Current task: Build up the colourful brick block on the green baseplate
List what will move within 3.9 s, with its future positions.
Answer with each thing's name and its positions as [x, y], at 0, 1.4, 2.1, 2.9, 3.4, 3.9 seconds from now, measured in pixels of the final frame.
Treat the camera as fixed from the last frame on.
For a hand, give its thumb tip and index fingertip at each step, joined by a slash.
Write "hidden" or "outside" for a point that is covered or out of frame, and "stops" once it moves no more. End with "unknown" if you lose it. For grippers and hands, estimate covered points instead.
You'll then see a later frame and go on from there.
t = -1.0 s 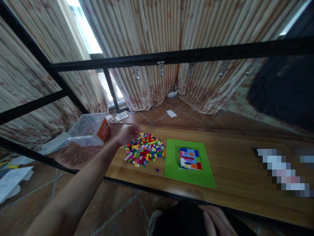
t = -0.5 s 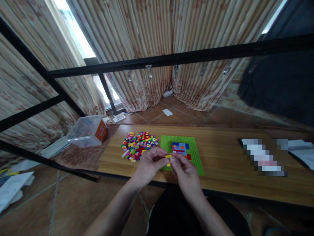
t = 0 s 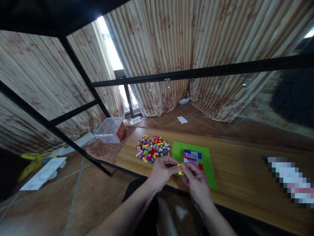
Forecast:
left hand: [185, 170]/[180, 168] [152, 144]/[156, 144] [149, 151]/[152, 149] [149, 152]/[153, 150] [162, 151]/[163, 150] [167, 151]/[165, 150]
right hand: [182, 165]/[180, 169] [169, 156]/[168, 157] [168, 156]/[167, 158] [166, 155]/[165, 156] [164, 148]/[164, 150] [165, 148]/[166, 151]

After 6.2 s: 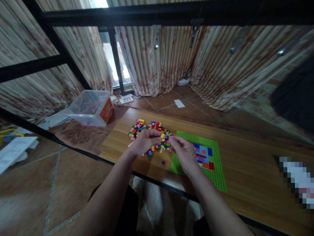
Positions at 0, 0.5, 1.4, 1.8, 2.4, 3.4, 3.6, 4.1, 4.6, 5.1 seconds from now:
small yellow brick: [163, 136] [170, 137] [171, 136] hidden hidden hidden hidden hidden hidden hidden
left hand: [163, 140]/[162, 138] [174, 143]/[171, 141] [174, 140]/[170, 138] [158, 136]/[157, 137] [144, 134]/[149, 134] [138, 145]/[145, 141] [139, 146]/[143, 142] [141, 144]/[143, 140] [141, 145]/[144, 140] [143, 139]/[143, 137]
right hand: [169, 139]/[167, 139] [174, 138]/[172, 140] [171, 139]/[171, 143] [170, 141]/[169, 143] [170, 141]/[166, 140] [168, 141]/[165, 139] [169, 141]/[165, 139] [158, 153]/[155, 155] [162, 161]/[161, 162] [178, 147]/[173, 140]

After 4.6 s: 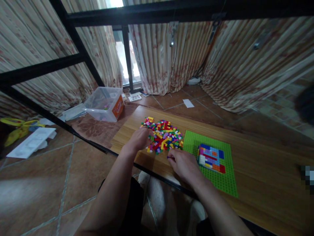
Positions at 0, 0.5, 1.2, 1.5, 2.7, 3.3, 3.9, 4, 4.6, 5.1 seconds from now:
lime green brick: hidden hidden hidden hidden [224, 141] [207, 142] stops
left hand: [150, 142]/[153, 137] [152, 136]/[152, 133] [154, 135]/[155, 132] [159, 135]/[161, 132] [199, 150]/[202, 141] [201, 150]/[203, 138] stops
right hand: [170, 158]/[169, 160] [187, 146]/[182, 139] [185, 143]/[181, 134] [183, 142]/[178, 134] [223, 142]/[219, 139] [209, 143]/[203, 141] [207, 145]/[202, 140] [207, 146]/[201, 141] stops

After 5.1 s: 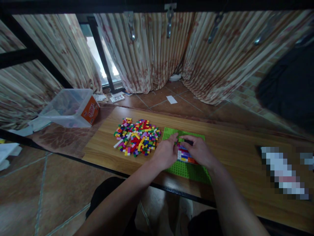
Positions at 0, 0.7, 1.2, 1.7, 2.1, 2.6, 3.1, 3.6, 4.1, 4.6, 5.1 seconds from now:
left hand: [176, 147]/[180, 134] [176, 149]/[178, 136] [180, 149]/[182, 140] [151, 135]/[155, 132] [160, 135]/[164, 135] [180, 141]/[183, 138] [179, 140]/[181, 139] [175, 140]/[180, 136] stops
right hand: [181, 143]/[177, 139] [199, 137]/[195, 140] [195, 137]/[193, 141] [196, 136]/[193, 140] [196, 134]/[193, 135] [184, 138]/[179, 138] [193, 136]/[187, 137] [188, 139]/[183, 140] [187, 139]/[182, 141] [189, 139]/[184, 138] [185, 135]/[181, 139]

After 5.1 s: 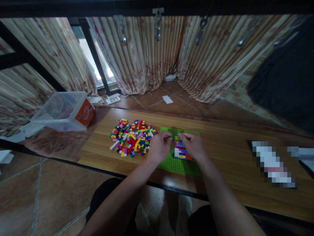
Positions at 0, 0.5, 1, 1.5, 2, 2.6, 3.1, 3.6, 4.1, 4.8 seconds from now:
left hand: [170, 139]/[174, 137] [169, 140]/[173, 138] [171, 140]/[175, 136] [174, 142]/[176, 133] [172, 143]/[175, 134] [173, 144]/[175, 134] [172, 144]/[175, 134] [154, 134]/[153, 129] [155, 134]/[153, 131] [155, 133]/[157, 130]
right hand: [180, 134]/[176, 137] [178, 135]/[176, 138] [186, 132]/[181, 132] [181, 137]/[178, 138] [182, 140]/[181, 140] [181, 139]/[181, 137] [181, 139]/[179, 138] [191, 133]/[186, 135] stops

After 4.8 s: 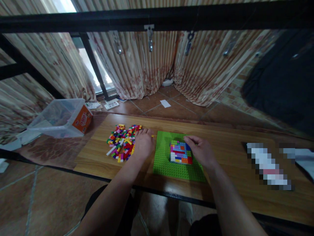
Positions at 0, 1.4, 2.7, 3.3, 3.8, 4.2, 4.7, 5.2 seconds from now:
small purple brick: hidden [174, 140] [177, 147] [178, 147] [178, 146] hidden hidden hidden
small magenta brick: hidden hidden hidden hidden [171, 144] [171, 144] [171, 144] [179, 144]
left hand: [152, 138]/[153, 135] [178, 142]/[175, 143] [171, 144]/[170, 147] [171, 145]/[170, 148] [172, 146]/[171, 150] [172, 146]/[171, 147] [170, 146]/[172, 148] [167, 147]/[171, 141]
right hand: [185, 138]/[183, 139] [175, 142]/[174, 141] [178, 146]/[178, 145] [177, 145]/[179, 144] [178, 146]/[179, 145] [176, 143]/[175, 142] [172, 143]/[170, 146] [181, 144]/[178, 146]

